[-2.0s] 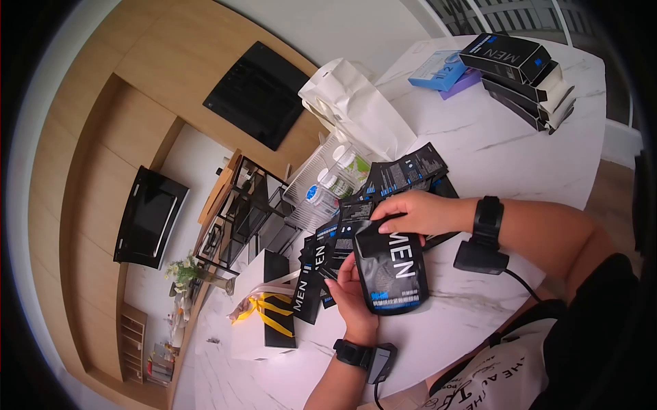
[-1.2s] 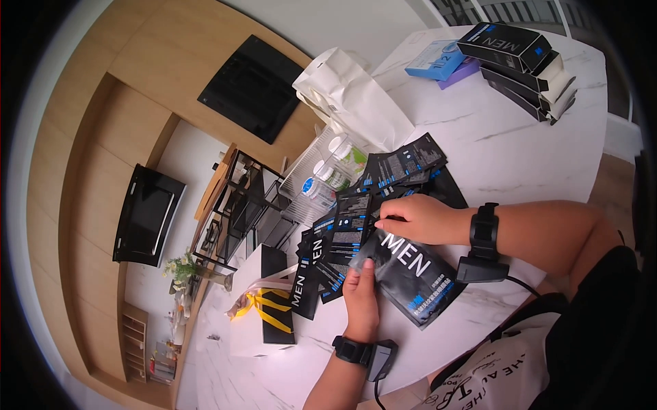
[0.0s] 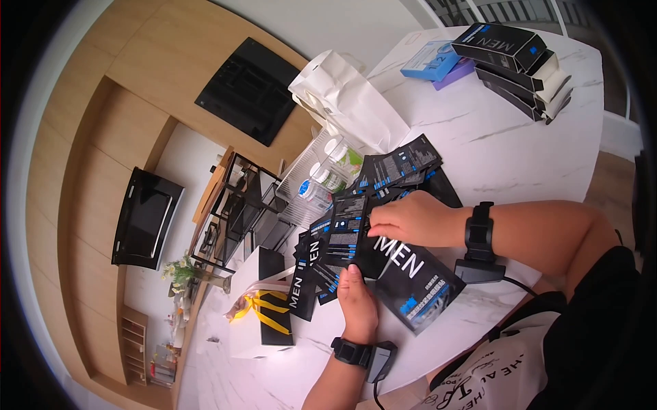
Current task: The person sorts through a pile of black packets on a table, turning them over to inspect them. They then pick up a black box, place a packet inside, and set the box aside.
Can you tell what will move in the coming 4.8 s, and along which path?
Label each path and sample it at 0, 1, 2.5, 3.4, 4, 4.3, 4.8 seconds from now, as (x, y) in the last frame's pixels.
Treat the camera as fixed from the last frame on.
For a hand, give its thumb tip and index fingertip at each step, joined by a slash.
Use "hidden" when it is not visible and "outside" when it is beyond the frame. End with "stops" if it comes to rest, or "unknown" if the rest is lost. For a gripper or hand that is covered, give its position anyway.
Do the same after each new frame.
black MEN face mask packet: (407, 279) (389, 271) (352, 224) (348, 231) (384, 281) (388, 273) (391, 275)
left hand: (351, 266)/(365, 257) (364, 267)/(363, 256) (369, 266)/(368, 262) (376, 269)/(373, 271) (344, 265)/(358, 253) (360, 264)/(361, 254) (354, 265)/(357, 265)
right hand: (375, 241)/(383, 230) (374, 272)/(380, 254) (372, 233)/(373, 228) (373, 247)/(370, 232) (386, 239)/(357, 253) (373, 216)/(363, 210) (367, 236)/(370, 232)

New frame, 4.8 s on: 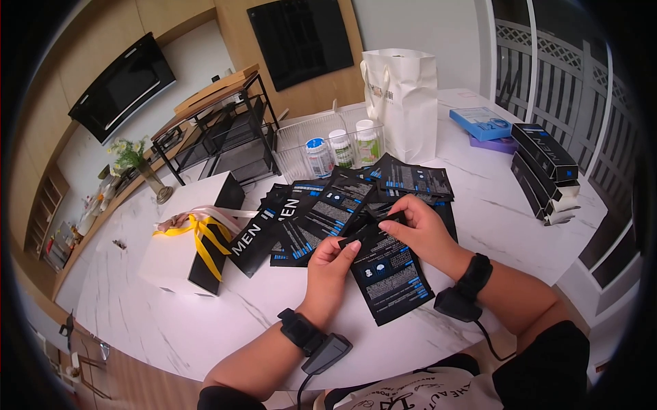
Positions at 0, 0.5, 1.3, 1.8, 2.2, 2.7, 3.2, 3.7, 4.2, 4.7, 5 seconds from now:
black MEN face mask packet: (387, 270) (394, 267) (390, 260) (382, 257) (382, 254) (371, 233) (368, 238) (379, 213) (364, 208) (356, 228) (382, 261)
left hand: (354, 242)/(355, 244) (356, 245)/(358, 247) (374, 255)/(376, 241) (361, 248)/(359, 237) (362, 246)/(360, 238) (356, 243)/(356, 239) (354, 245)/(355, 242) (374, 255)/(371, 241) (365, 250)/(362, 237) (337, 237)/(341, 223) (369, 251)/(371, 241)
right hand: (385, 221)/(386, 220) (389, 224)/(395, 224) (393, 215)/(395, 218) (385, 240)/(387, 233) (385, 235)/(387, 227) (384, 239)/(377, 224) (380, 247)/(380, 242) (395, 212)/(388, 207) (389, 227)/(383, 215) (382, 238)/(381, 231) (386, 222)/(381, 218)

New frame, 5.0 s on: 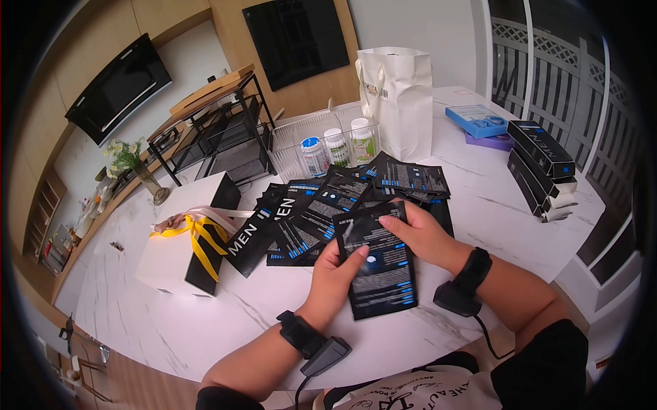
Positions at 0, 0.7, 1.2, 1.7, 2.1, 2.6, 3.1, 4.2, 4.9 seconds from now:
black MEN face mask packet: (377, 259) (377, 316) stops
black MEN face mask packet: (414, 177) (414, 177) (414, 177) (405, 184) (400, 191) (392, 190) (363, 251) (377, 247) (371, 247)
left hand: (365, 250)/(367, 240) (378, 278)/(380, 266) (402, 324)/(415, 285) (398, 290)/(406, 281) (395, 292)/(403, 284) (390, 283)/(397, 277) (341, 238)/(350, 231) (359, 246)/(360, 238) (356, 248)/(357, 239)
right hand: (381, 220)/(376, 217) (386, 227)/(393, 226) (393, 231)/(395, 199) (407, 214)/(412, 187) (412, 207)/(408, 192) (414, 191)/(409, 184) (374, 235)/(371, 228) (393, 212)/(393, 211) (383, 256)/(386, 250)

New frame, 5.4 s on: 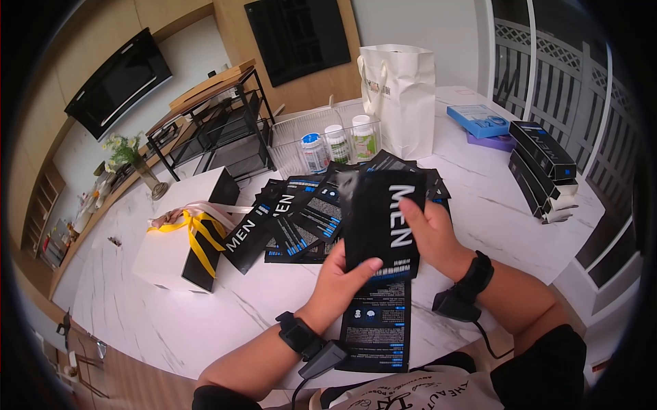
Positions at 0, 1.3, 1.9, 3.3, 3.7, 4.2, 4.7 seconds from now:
black MEN face mask packet: (382, 225) (394, 212) (364, 214) (351, 189) (355, 184) (378, 266) (379, 263)
left hand: (378, 261)/(375, 239) (350, 248)/(364, 239) (359, 247)/(361, 239) (352, 244)/(353, 244) (356, 246)/(357, 242) (338, 236)/(355, 223) (357, 243)/(359, 233)
right hand: (402, 203)/(389, 206) (414, 178)/(400, 192) (386, 236)/(381, 227) (386, 228)/(380, 220) (390, 216)/(386, 210) (392, 229)/(390, 222) (388, 210)/(389, 209)

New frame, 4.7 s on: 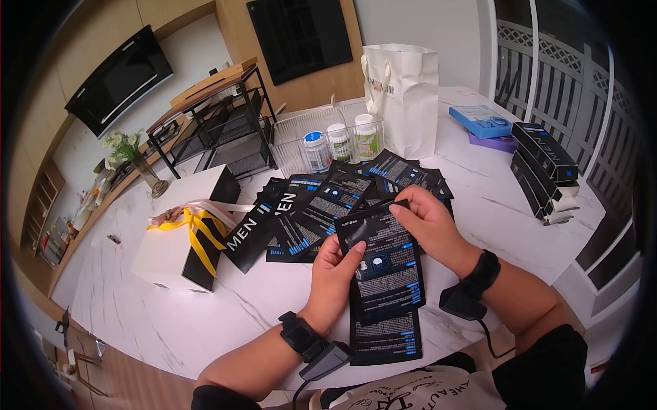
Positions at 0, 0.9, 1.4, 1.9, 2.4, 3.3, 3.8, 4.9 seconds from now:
black MEN face mask packet: (383, 262) (389, 265) (382, 238) (380, 241) (381, 237) (375, 225) (385, 209) (374, 191)
left hand: (361, 242)/(363, 233) (363, 247)/(370, 236) (360, 242)/(363, 236) (359, 242)/(361, 241) (360, 243)/(362, 239) (362, 243)/(362, 246) (376, 252)/(376, 246) (382, 260)/(381, 245)
right hand: (392, 210)/(393, 208) (391, 215)/(394, 214) (387, 216)/(390, 214) (388, 222)/(398, 219) (390, 219)/(396, 215) (389, 222)/(397, 213) (399, 204)/(397, 192) (404, 206)/(395, 200)

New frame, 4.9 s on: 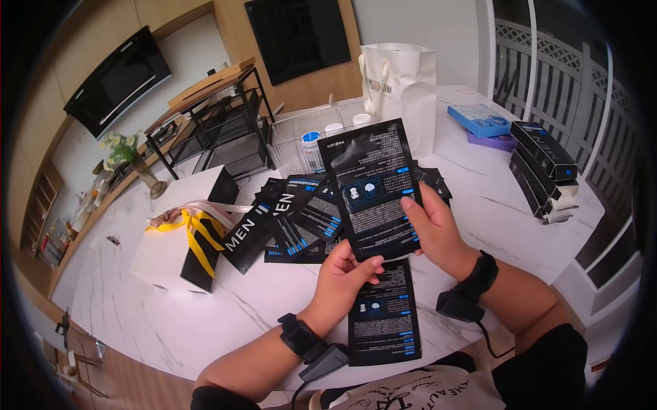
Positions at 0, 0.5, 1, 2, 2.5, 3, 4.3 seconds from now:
black MEN face mask packet: (372, 191) (389, 257) (397, 279) (402, 307) stops
black MEN face mask packet: (427, 178) (427, 178) (427, 178) (401, 178) (402, 181) (355, 185) (382, 265)
left hand: (379, 260)/(379, 246) (327, 235)/(336, 217) (373, 257)/(366, 235) (390, 282)/(394, 258) (391, 280)/(399, 263) (342, 242)/(330, 215) (356, 245)/(361, 235)
right hand: (402, 206)/(393, 200) (391, 235)/(388, 228) (402, 235)/(388, 231) (429, 188)/(423, 174) (423, 203)/(420, 192) (412, 189)/(413, 186) (383, 230)/(384, 233)

